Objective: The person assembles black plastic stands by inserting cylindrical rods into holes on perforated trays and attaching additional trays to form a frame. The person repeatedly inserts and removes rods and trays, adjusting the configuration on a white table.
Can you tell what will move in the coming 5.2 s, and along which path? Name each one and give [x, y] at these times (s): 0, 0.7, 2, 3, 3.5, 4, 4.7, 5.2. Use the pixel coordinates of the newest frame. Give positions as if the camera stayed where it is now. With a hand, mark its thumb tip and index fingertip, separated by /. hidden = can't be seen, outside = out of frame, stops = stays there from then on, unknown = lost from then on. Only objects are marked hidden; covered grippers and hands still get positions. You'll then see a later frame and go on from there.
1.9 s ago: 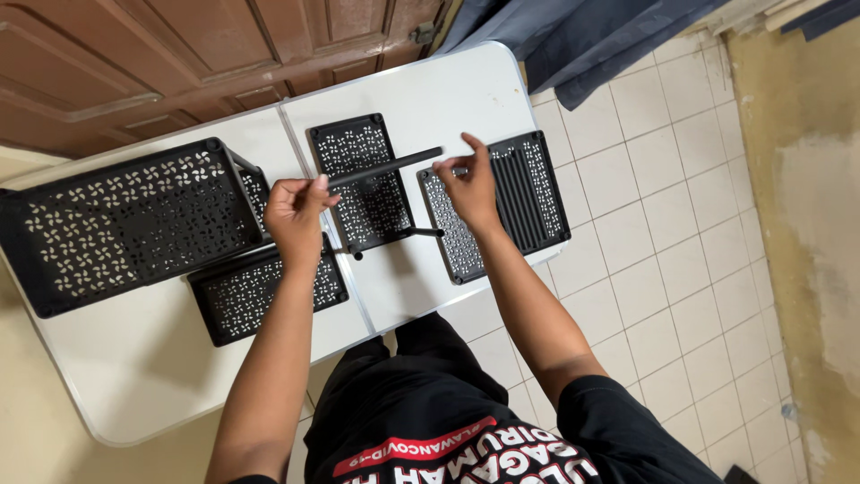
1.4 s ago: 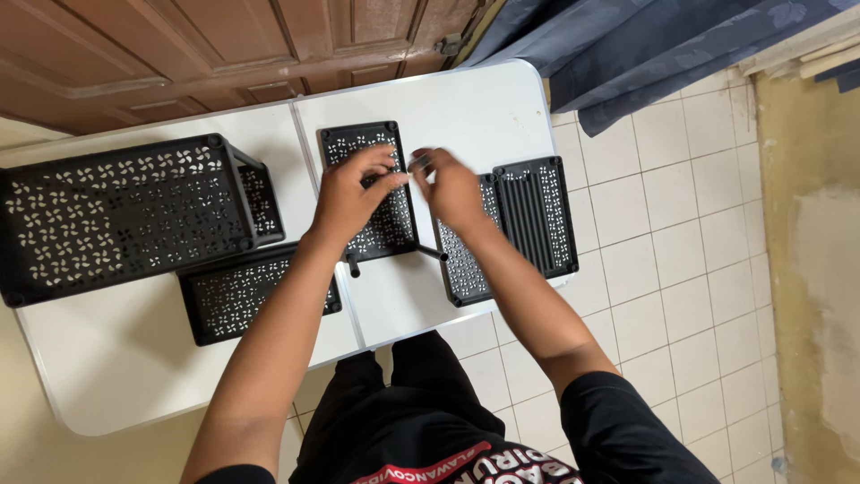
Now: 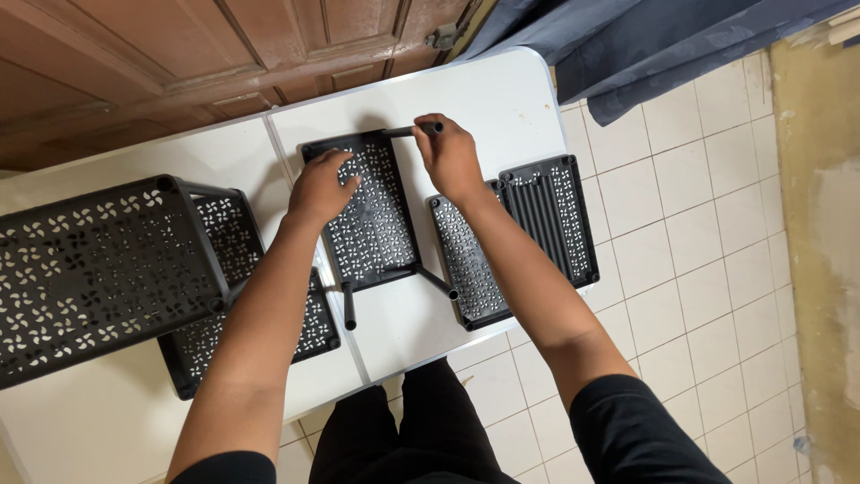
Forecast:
black perforated tray with upright rods: [363, 212] [363, 212] [363, 212] [400, 253] [413, 223] [409, 214] [396, 181] [370, 167]
black plastic rod: [413, 130] [396, 116] [392, 119] [399, 161] [372, 135] [348, 137] [288, 144] [260, 127]
left hand: [357, 178]/[348, 151] [338, 202]/[324, 161] [347, 274]/[347, 264] [402, 319]/[406, 314] [363, 242]/[353, 227] [353, 233]/[331, 202] [338, 231]/[322, 225] [322, 226]/[306, 223]
right hand: [415, 128]/[420, 123] [387, 115]/[391, 114] [438, 285]/[435, 256] [474, 287]/[472, 274] [504, 240]/[500, 227] [511, 223]/[527, 195] [489, 189]/[482, 183] [467, 149]/[453, 157]

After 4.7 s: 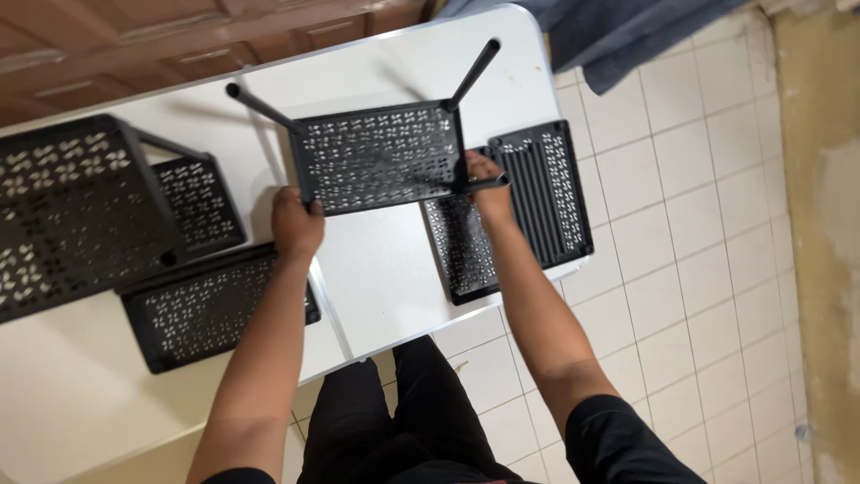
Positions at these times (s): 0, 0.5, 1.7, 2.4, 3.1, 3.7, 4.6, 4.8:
black perforated tray with upright rods: [380, 157] [354, 143] [345, 134] [346, 137] [357, 155] stops
black plastic rod: [263, 108] [236, 90] [225, 75] [225, 74] [251, 116] stops
left hand: [317, 202]/[300, 195] [301, 196]/[284, 193] [249, 71]/[185, 46] [229, 68]/[228, 64] [251, 153]/[202, 126] [363, 288]/[350, 264] [528, 296]/[529, 275] [523, 292]/[525, 271]
right hand: [472, 162]/[465, 157] [449, 120]/[437, 131] [431, 141]/[454, 115] [440, 117]/[434, 145] [424, 142]/[443, 132] [497, 249]/[503, 237] [555, 291]/[555, 281] [532, 290]/[537, 276]

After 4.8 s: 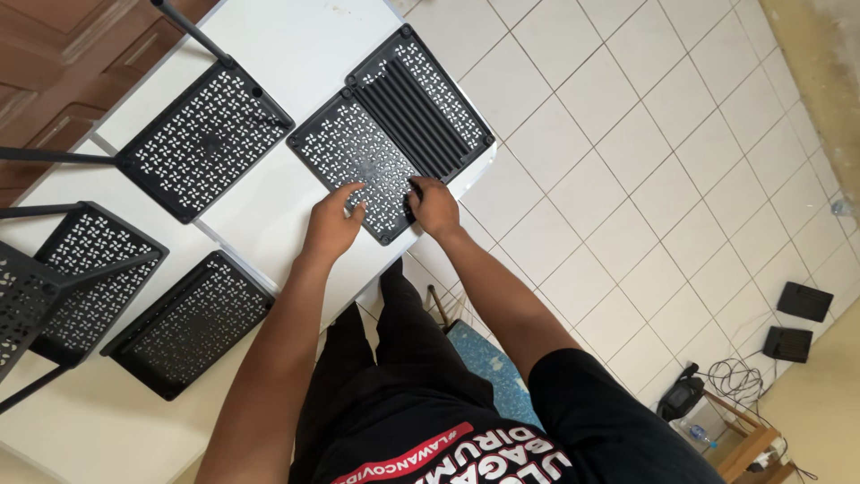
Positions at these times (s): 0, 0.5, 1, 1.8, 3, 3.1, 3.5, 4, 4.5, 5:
black plastic rod: hidden hidden hidden hidden hidden hidden hidden [408, 125] [312, 214] [168, 282]
left hand: [365, 204]/[361, 183] [343, 198]/[338, 177] [331, 182]/[329, 164] [342, 194]/[336, 166] [339, 189]/[338, 176] [339, 190]/[336, 179] [334, 197]/[331, 183] [327, 201]/[321, 181] [238, 220]/[238, 201] [173, 291]/[150, 280]
right hand: [410, 195]/[413, 180] [392, 186]/[406, 162] [385, 173]/[394, 150] [364, 145]/[359, 122] [448, 138]/[455, 116] [457, 131]/[464, 106] [452, 134]/[464, 112] [435, 169]/[438, 160] [358, 212]/[358, 195] [202, 273]/[185, 261]

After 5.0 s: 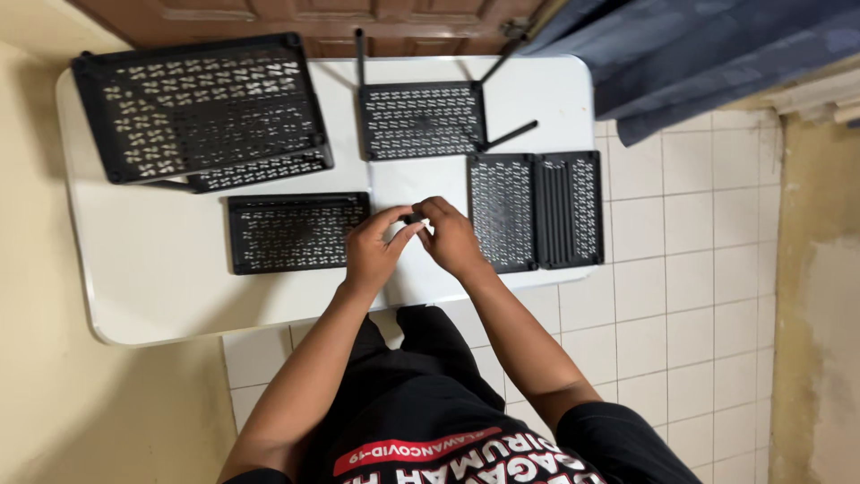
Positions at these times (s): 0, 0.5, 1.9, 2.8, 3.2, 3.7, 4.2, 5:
black plastic rod: [414, 218] [394, 158] [363, 151] [360, 152] [357, 134] stops
left hand: [418, 227]/[409, 209] [354, 189]/[346, 175] [360, 174]/[361, 161] [360, 172]/[361, 163] [363, 162]/[359, 162] [390, 192]/[376, 184] [455, 183]/[452, 151] [456, 168]/[447, 163]
right hand: [417, 227]/[415, 212] [403, 161]/[405, 160] [359, 162]/[366, 155] [353, 163]/[364, 153] [379, 173]/[391, 143] [500, 150]/[532, 119] [493, 133]/[499, 126] [495, 115]/[497, 119]

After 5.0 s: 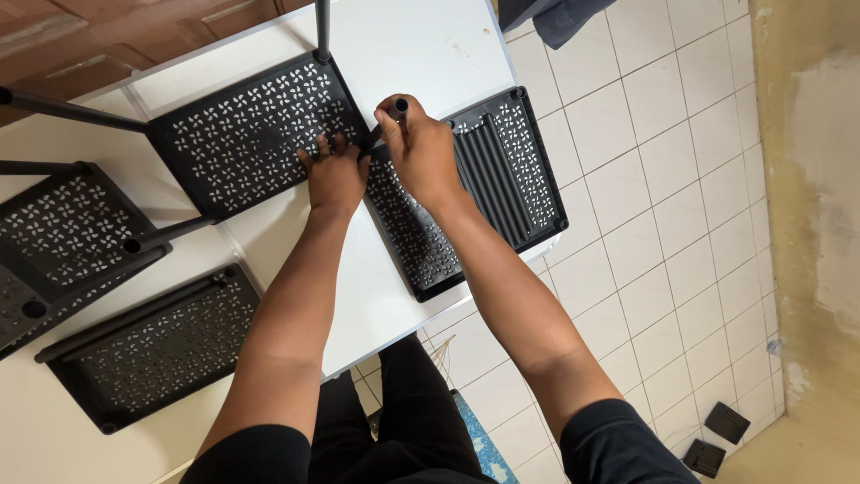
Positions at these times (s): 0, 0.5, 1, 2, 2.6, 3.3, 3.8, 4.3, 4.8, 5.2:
black perforated tray with upright rods: [259, 134] [259, 134] [259, 134] [264, 105] [280, 107] [337, 191] [391, 266] stops
black plastic rod: [74, 112] [74, 112] [74, 112] [64, 32] [84, 45] [143, 200] [277, 292] [285, 308] [282, 313] [289, 296]
black plastic rod: [169, 233] [169, 233] [169, 233] [121, 179] [136, 187] [190, 341] [321, 388] [335, 392] [338, 396] [342, 371]
left hand: [366, 157]/[355, 151] [363, 164]/[353, 142] [354, 157]/[351, 151] [348, 210]/[345, 185] [284, 340]/[280, 318] [290, 319]/[239, 292] [325, 317]/[315, 298] [333, 327]/[316, 305] [333, 359]/[305, 330] [261, 397]/[240, 371]
right hand: [377, 112]/[384, 111] [374, 107]/[378, 101] [364, 129]/[367, 113] [380, 133]/[384, 124] [387, 100]/[388, 86] [471, 217]/[464, 204] [513, 263]/[508, 252] [500, 265]/[497, 254] [493, 254]/[510, 229] [461, 271]/[472, 250]

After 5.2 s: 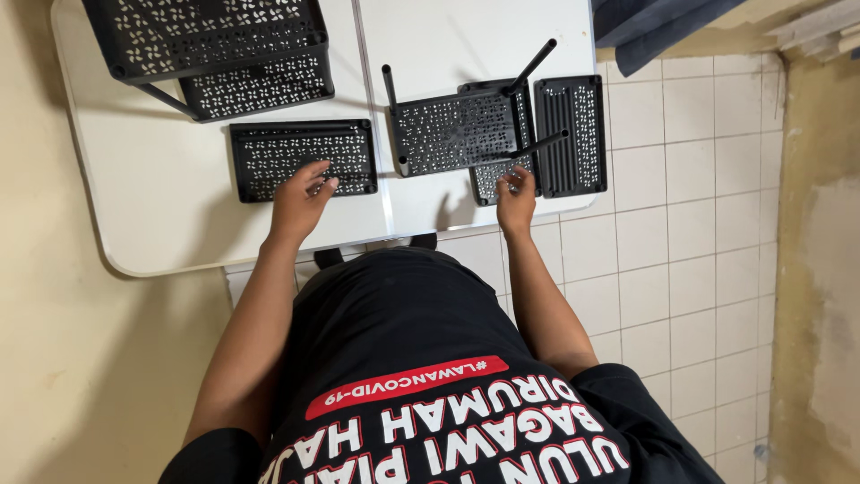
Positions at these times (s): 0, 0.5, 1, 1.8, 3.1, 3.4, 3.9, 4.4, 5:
black perforated tray with upright rods: [457, 130] [457, 130] [457, 130] [457, 130] [422, 111] [423, 125] [425, 142] [430, 123] [430, 123]
black plastic rod: [390, 89] [390, 89] [390, 89] [390, 89] [348, 41] [355, 53] [371, 74] [431, 56] hidden
black plastic rod: [403, 165] [403, 165] [403, 165] [403, 165] [338, 126] [345, 141] [357, 156] [414, 133] hidden
black perforated tray: [501, 161] [501, 161] [501, 161] [501, 161] [541, 130] [586, 122] [615, 111] [562, 130] [455, 112]
left hand: [337, 182]/[327, 162] [340, 193]/[339, 179] [438, 209]/[442, 199] [425, 189]/[420, 194] [403, 152]/[408, 163] [408, 160]/[412, 170] [419, 171]/[416, 182] [461, 146]/[460, 142] [361, 110]/[367, 102]
right hand: [501, 181]/[514, 168] [461, 210]/[466, 201] [542, 220]/[544, 214] [498, 205]/[492, 215] [572, 194]/[571, 201] [604, 199]/[598, 203] [651, 196]/[642, 196] [634, 184]/[625, 186] [599, 124]/[580, 131]

